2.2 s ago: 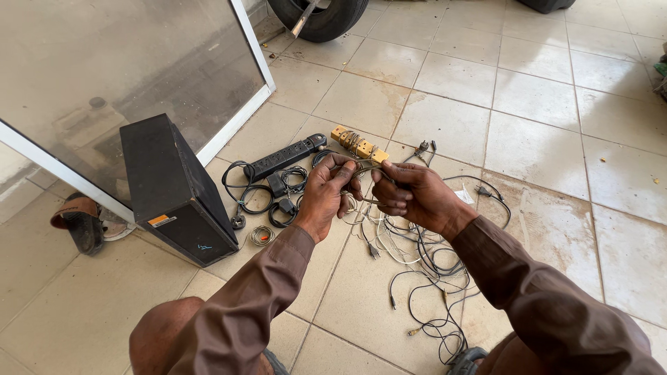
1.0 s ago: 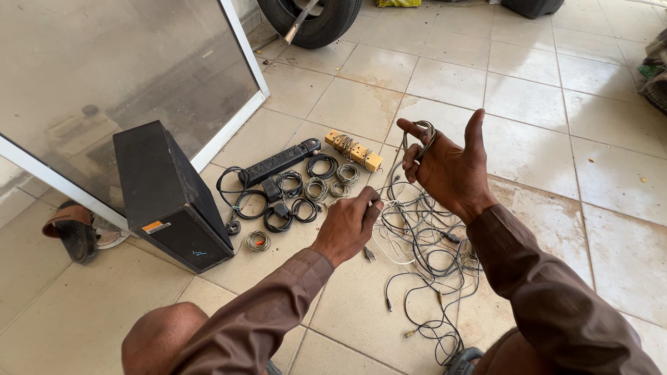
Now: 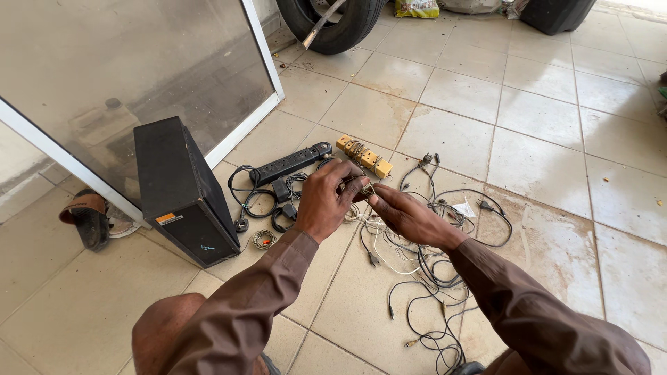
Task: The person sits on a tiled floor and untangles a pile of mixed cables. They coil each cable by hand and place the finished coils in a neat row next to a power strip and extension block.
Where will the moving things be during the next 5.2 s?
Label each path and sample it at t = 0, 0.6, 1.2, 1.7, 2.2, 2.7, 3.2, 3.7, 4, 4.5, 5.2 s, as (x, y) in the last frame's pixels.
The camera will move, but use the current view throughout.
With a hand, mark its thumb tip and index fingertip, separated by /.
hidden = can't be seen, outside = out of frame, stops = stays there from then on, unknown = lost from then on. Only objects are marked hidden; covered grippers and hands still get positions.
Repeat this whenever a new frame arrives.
thin grey cable: (365, 187) (383, 181) (389, 178) (386, 182) (383, 188) (391, 180) (448, 142) (419, 160) (406, 164) (366, 186) (387, 182)
left hand: (368, 179)/(357, 179) (362, 176)/(370, 177) (362, 177)/(371, 179) (363, 177)/(367, 178) (363, 179)/(373, 177) (362, 179)/(366, 184) (383, 217)/(382, 226) (406, 239)/(407, 236) (400, 244)/(402, 240) (365, 176)/(362, 182) (360, 167)/(347, 181)
right hand: (371, 200)/(357, 198) (405, 170)/(409, 193) (412, 161)/(415, 184) (406, 158)/(409, 186) (395, 164)/(396, 188) (411, 162)/(405, 186) (478, 123)/(439, 135) (443, 142)/(399, 148) (423, 161)/(399, 159) (373, 202)/(363, 189) (400, 171)/(367, 186)

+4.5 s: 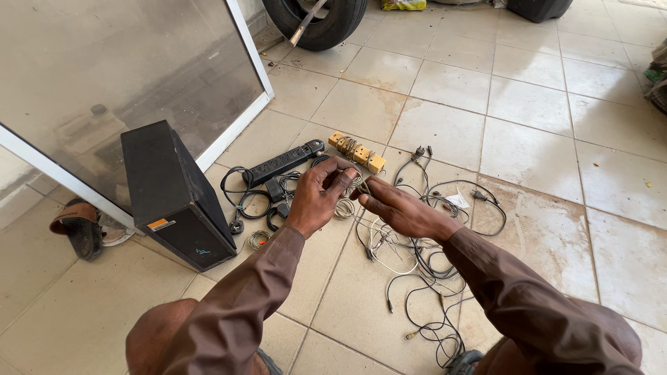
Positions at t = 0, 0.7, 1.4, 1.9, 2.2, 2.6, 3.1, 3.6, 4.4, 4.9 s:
thin grey cable: (356, 183) (377, 178) (390, 170) (441, 137) (426, 148) (385, 186) (369, 182) (391, 171) (454, 128) (445, 136)
left hand: (355, 173)/(353, 179) (350, 164)/(338, 179) (351, 165)/(345, 180) (395, 224)/(391, 225) (419, 240)/(414, 236) (390, 194)/(382, 201) (366, 170)/(354, 178) (359, 185)/(366, 205) (390, 227)/(386, 230) (410, 224)/(410, 223)
right hand: (364, 199)/(355, 186) (389, 167)/(357, 183) (403, 155)/(404, 175) (500, 108)/(444, 138) (465, 124)/(404, 132) (390, 168)/(371, 184) (377, 184)/(365, 174) (412, 148)/(366, 169) (518, 108)/(456, 132) (469, 122)/(427, 128)

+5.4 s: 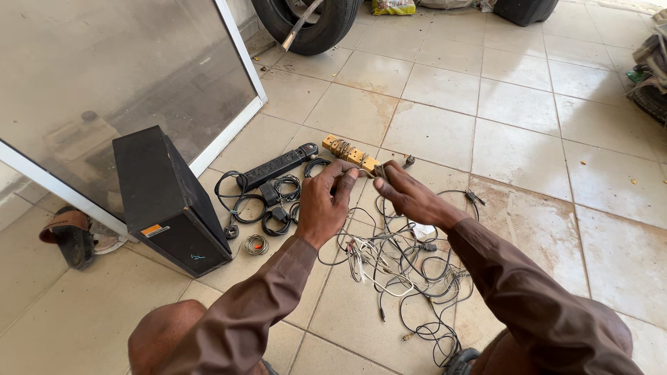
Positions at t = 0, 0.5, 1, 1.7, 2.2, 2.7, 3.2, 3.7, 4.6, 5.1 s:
thin grey cable: (378, 174) (359, 187) (361, 182) (394, 168) (410, 153) (439, 133) (397, 157) (394, 162) (384, 170) (368, 180)
left hand: (355, 171)/(356, 176) (342, 168)/(341, 176) (346, 171)/(343, 179) (383, 220)/(386, 233) (376, 256)/(379, 256) (350, 275)/(350, 275) (360, 181)/(357, 190) (379, 195)/(373, 196) (382, 228)/(387, 218) (373, 202)/(365, 202)
right hand: (375, 179)/(383, 188) (369, 199)/(361, 199) (372, 188)/(356, 190) (413, 147)/(389, 174) (436, 130)/(420, 162) (471, 116)/(465, 143) (417, 134)/(412, 164) (433, 131)/(375, 157) (395, 159)/(374, 166) (365, 191)/(377, 196)

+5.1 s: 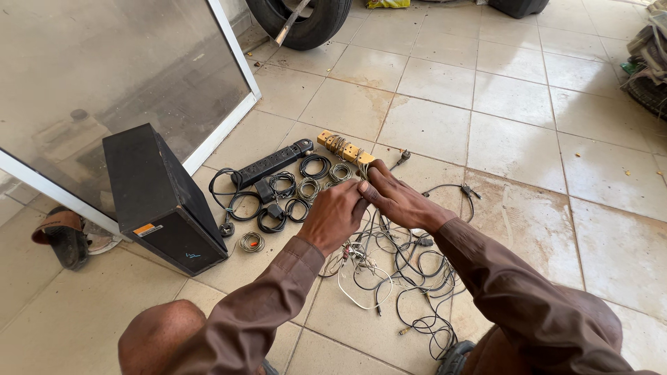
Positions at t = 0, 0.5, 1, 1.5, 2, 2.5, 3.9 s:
thin grey cable: (365, 175) (359, 190) (373, 171) (414, 144) (448, 136) (458, 135) (377, 189)
left hand: (370, 197)/(361, 197) (365, 185)/(355, 180) (367, 196)/(357, 202) (355, 233)/(355, 234) (368, 243)/(354, 241) (369, 248)/(354, 235) (346, 198)/(354, 191)
right hand: (361, 186)/(374, 191) (360, 192)/(360, 203) (382, 162)/(357, 170) (433, 127)/(392, 137) (467, 122)/(455, 137) (476, 121)/(443, 125) (384, 168)/(377, 188)

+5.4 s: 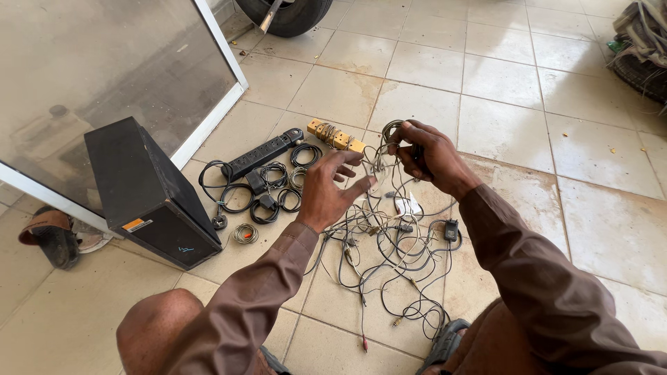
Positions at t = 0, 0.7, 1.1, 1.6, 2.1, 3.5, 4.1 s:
thin grey cable: (396, 140) (412, 131) (393, 142) (420, 119) (428, 115) (389, 144) (383, 144)
left hand: (371, 179)/(358, 161) (317, 241)/(337, 212) (377, 185)/(370, 178) (310, 157)/(319, 164) (304, 249)/(297, 219) (356, 167)/(355, 176) (336, 161)/(329, 176)
right hand: (408, 122)/(394, 145) (422, 114)/(408, 137) (402, 125)/(389, 149) (440, 99)/(441, 120) (452, 96)/(452, 115) (398, 122)/(377, 152) (403, 119)/(402, 149)

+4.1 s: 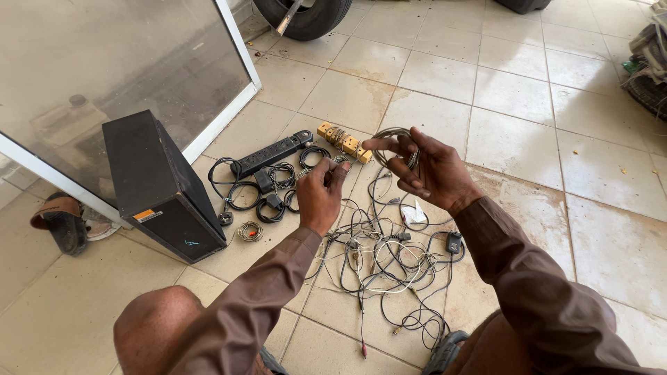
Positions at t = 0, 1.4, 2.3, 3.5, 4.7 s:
thin grey cable: (395, 148) (379, 155) (360, 169) (401, 143) (370, 178)
left hand: (347, 163)/(339, 177) (384, 198)/(381, 197) (340, 153)/(333, 154) (385, 199)/(385, 195) (356, 163)/(351, 160)
right hand: (417, 124)/(415, 153) (395, 144)/(364, 154) (372, 159)/(340, 175) (430, 127)/(381, 129) (373, 173)/(360, 187)

